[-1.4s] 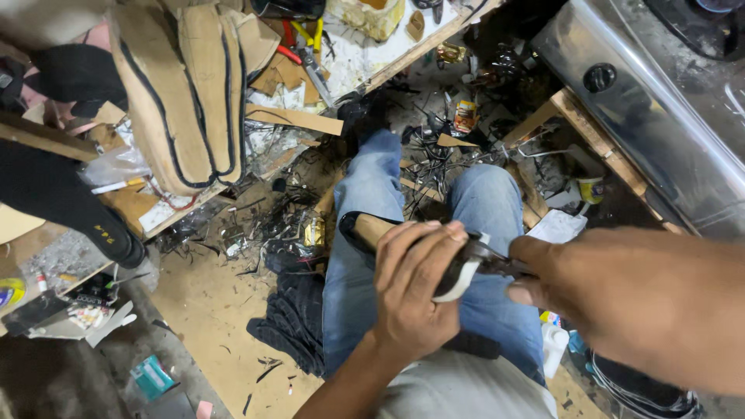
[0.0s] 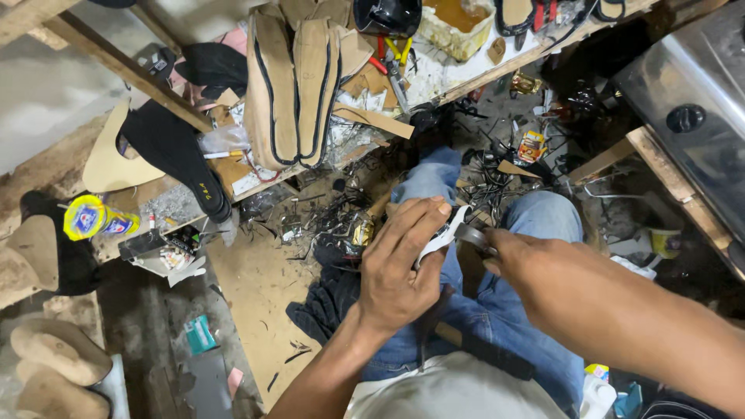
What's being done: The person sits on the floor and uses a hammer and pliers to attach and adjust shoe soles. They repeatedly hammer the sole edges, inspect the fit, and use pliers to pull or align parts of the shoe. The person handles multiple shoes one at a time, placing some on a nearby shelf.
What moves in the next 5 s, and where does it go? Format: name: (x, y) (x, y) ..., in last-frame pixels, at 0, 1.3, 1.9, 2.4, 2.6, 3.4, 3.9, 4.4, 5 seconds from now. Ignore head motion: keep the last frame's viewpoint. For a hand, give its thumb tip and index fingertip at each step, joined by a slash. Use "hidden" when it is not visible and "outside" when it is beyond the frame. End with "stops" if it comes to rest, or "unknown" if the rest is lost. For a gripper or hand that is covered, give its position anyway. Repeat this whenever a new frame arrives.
black shoe on wooden last: (433, 239) (426, 242) (435, 197) (446, 191) (455, 201) (434, 204) (432, 205) (421, 209) (414, 221)
hammer with black-wrapped handle: (463, 340) (463, 340) (467, 339) (582, 206) (547, 178) (525, 207) (595, 298) (470, 252) (432, 334)
dark metal pincer pliers: (477, 239) (468, 261) (504, 308) (538, 353) stops
left hand: (435, 244)/(443, 208) (429, 235)/(428, 210) (414, 162)/(410, 145) (442, 173)/(446, 148) (448, 184)/(454, 153) (448, 194)/(427, 149) (444, 198)/(422, 153) (426, 202)/(403, 159) (375, 188)/(352, 151)
right hand: (534, 288)/(506, 251) (504, 288)/(498, 256) (478, 340)/(482, 322) (558, 236)/(542, 242) (546, 219)/(542, 239) (490, 223)/(500, 202) (475, 220)/(483, 214) (459, 263)/(461, 258) (516, 271)/(498, 228)

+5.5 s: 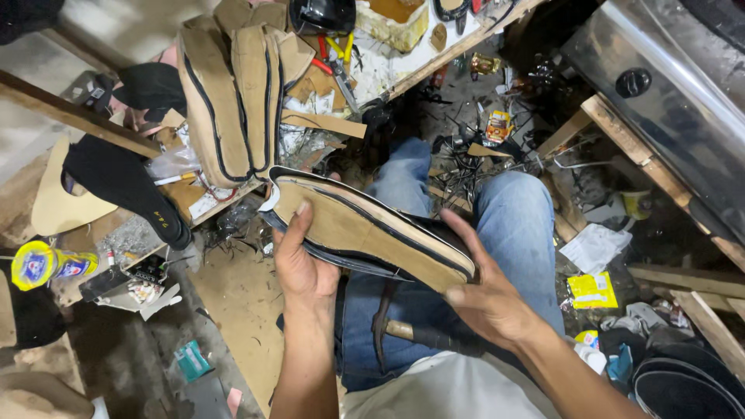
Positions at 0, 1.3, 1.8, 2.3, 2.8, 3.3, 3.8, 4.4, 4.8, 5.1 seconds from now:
black shoe on wooden last: (370, 230) (359, 240) (406, 254) (405, 263) (420, 285) (425, 271) (378, 215) (398, 221) (387, 224) (401, 211)
dark metal pincer pliers: (523, 342) (523, 342) (523, 342) (523, 342) (523, 342) (523, 342) (523, 342) (523, 342) (524, 336) (495, 264)
left hand: (309, 208)/(299, 176) (299, 215)/(274, 169) (328, 229)/(310, 161) (371, 232)/(383, 215) (377, 245)/(391, 257) (382, 250)/(391, 248) (415, 246)/(427, 233) (404, 234)/(393, 199) (388, 222)/(358, 194) (402, 222)/(371, 192)
right hand: (449, 288)/(441, 216) (471, 284)/(456, 221) (477, 280)/(458, 253) (455, 240)/(442, 216) (455, 239)/(438, 246) (456, 231)/(440, 207) (413, 206)/(404, 186) (429, 222)/(410, 202) (518, 344)/(535, 330) (478, 277)/(486, 256)

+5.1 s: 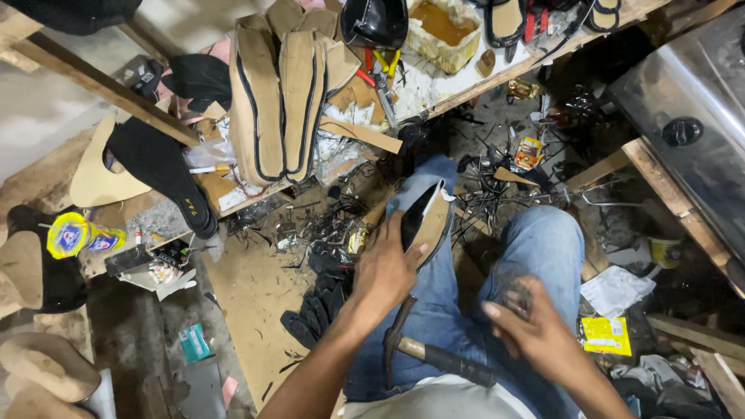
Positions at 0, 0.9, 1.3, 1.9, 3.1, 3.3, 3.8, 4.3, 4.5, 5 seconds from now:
black shoe on wooden last: (424, 233) (407, 253) (412, 252) (385, 258) (424, 207) (425, 206) (425, 209) (431, 208) (425, 210) (431, 205)
dark metal pincer pliers: (514, 303) (429, 236) (438, 240) (413, 274) (418, 245) (414, 242) (424, 248) (431, 244) (427, 243) (434, 239)
left hand: (424, 244)/(396, 210) (404, 221)/(398, 209) (414, 246)/(397, 216) (352, 296)/(344, 246) (400, 250)/(391, 219) (401, 248)/(389, 214) (404, 235)/(396, 207) (413, 243)/(404, 210) (404, 231)/(401, 203) (414, 230)/(403, 198)
right hand: (494, 310)/(504, 290) (452, 249)/(441, 234) (443, 258)/(452, 249) (413, 285)/(423, 277) (432, 260)/(440, 255) (439, 260)/(438, 249) (448, 258)/(444, 248) (451, 262)/(452, 248) (442, 254)/(437, 237) (464, 253)/(458, 243)

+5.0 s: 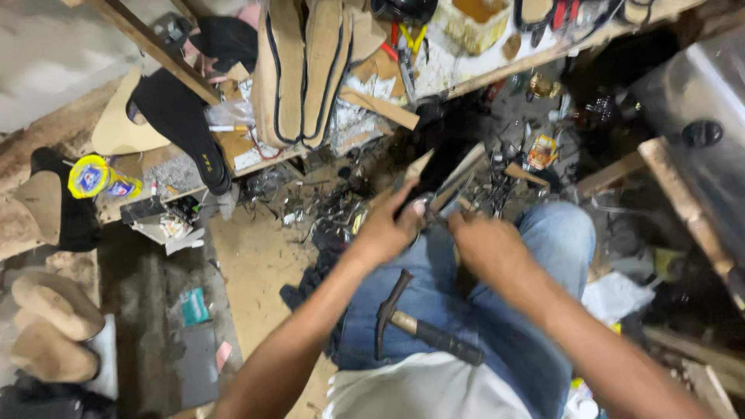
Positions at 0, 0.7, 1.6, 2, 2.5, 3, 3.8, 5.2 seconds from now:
black shoe on wooden last: (440, 183) (431, 195) (468, 250) (448, 231) (453, 221) (423, 178) (415, 195) (420, 182)
dark metal pincer pliers: (440, 216) (431, 251) (423, 326) stops
left hand: (421, 206)/(413, 175) (408, 225)/(400, 180) (450, 283)/(466, 222) (425, 262)/(435, 201) (453, 249)/(428, 176) (431, 211)/(391, 163) (425, 222)/(387, 173) (431, 216)/(382, 162)
right hand: (468, 233)/(463, 223) (431, 262)/(445, 258) (478, 288)/(476, 233) (466, 265)/(480, 209) (486, 239)/(523, 213) (463, 205)/(455, 190) (445, 202)/(450, 220) (454, 218)/(458, 204)

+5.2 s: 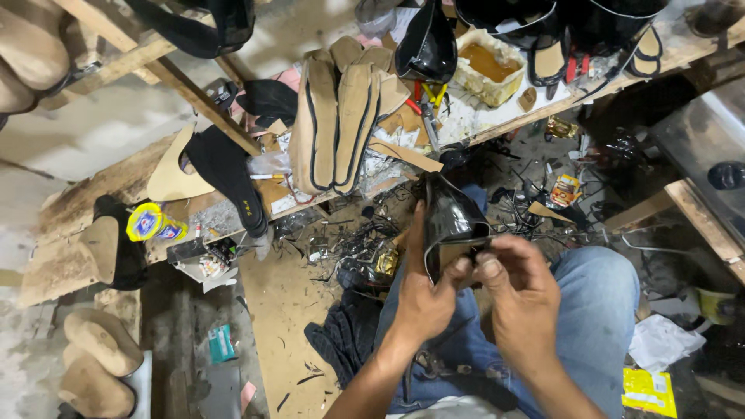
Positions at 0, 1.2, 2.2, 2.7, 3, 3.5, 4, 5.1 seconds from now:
black shoe on wooden last: (452, 228) (455, 235) (463, 266) (476, 260) (467, 263) (465, 246) (463, 266) (439, 270)
left hand: (464, 260)/(415, 209) (464, 267)/(420, 215) (476, 285)/(449, 236) (484, 290)/(449, 227) (476, 295)/(441, 227) (478, 284)/(431, 224) (461, 291)/(434, 214) (407, 236)/(395, 203)
right hand: (488, 263)/(490, 249) (488, 254)/(491, 241) (480, 268)/(500, 263) (492, 257)/(506, 212) (492, 261)/(491, 216) (501, 238)/(493, 199) (472, 269)/(474, 228) (475, 269)/(470, 223)

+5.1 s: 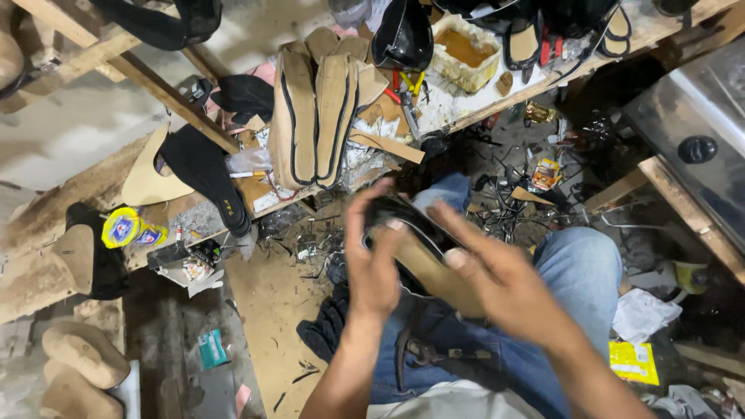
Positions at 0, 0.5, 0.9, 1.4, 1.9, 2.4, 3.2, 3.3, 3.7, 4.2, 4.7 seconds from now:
black shoe on wooden last: (425, 256) (446, 270) (424, 234) (539, 231) outside outside (468, 208) (446, 205) (511, 241) (549, 278) (555, 279)
dark metal pincer pliers: (448, 354) (448, 354) (448, 354) (448, 354) (448, 354) (448, 354) (448, 354) (449, 357) (438, 366) (613, 227) (591, 204)
left hand: (391, 224)/(378, 192) (410, 238)/(432, 236) (383, 231)/(422, 214) (439, 209)/(463, 199) (455, 213)/(468, 202) (475, 214)/(483, 203) (468, 171)/(454, 144) (447, 173)/(431, 145) (524, 209)/(514, 178) (554, 236)/(559, 211) (569, 240)/(570, 218)
right hand: (460, 252)/(452, 207) (460, 288)/(467, 240) (443, 297)/(465, 236) (589, 269)/(581, 246) outside outside (484, 309)/(477, 314) (461, 340)/(463, 336) (447, 378)/(455, 355) (589, 252)/(600, 234) (592, 235)/(609, 227)

